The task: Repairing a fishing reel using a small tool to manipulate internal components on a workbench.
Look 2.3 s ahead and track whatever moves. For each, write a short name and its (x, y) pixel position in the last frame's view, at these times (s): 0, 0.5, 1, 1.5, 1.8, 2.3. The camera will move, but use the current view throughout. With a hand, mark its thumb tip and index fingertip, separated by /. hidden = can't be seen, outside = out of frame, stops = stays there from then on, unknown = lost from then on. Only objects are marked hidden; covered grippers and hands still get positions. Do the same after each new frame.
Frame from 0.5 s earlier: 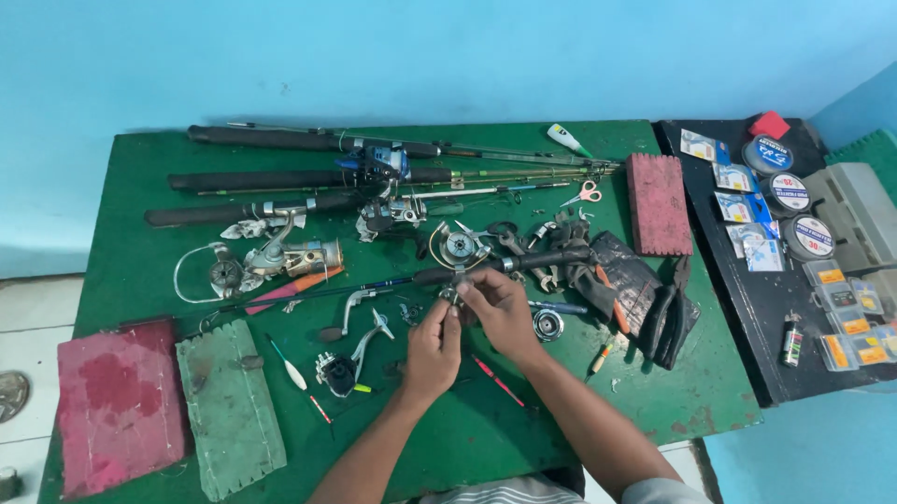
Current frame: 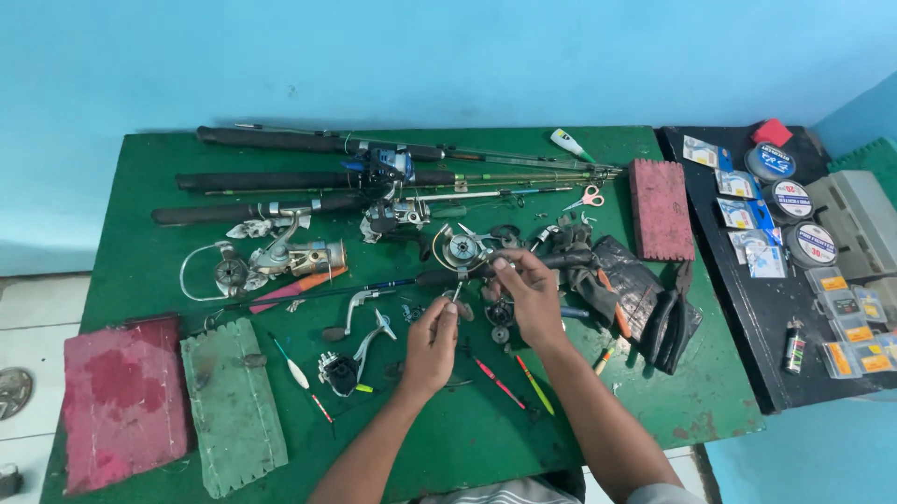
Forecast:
thin metal shaft: (457, 291) (440, 299) (452, 284) (476, 296) (465, 284) (469, 296)
small metal reel part: (498, 263) (486, 270) (481, 290) (493, 277) stops
left hand: (447, 308)/(467, 319) (440, 298)/(458, 290) (447, 299)/(450, 296) (469, 316)/(479, 318) (458, 310)/(469, 308) (462, 316)/(474, 310)
right hand: (499, 262)/(491, 259) (486, 270)/(480, 264) (477, 285)/(479, 283) (492, 273)/(493, 273) (492, 271)/(486, 259) (487, 276)/(481, 264)

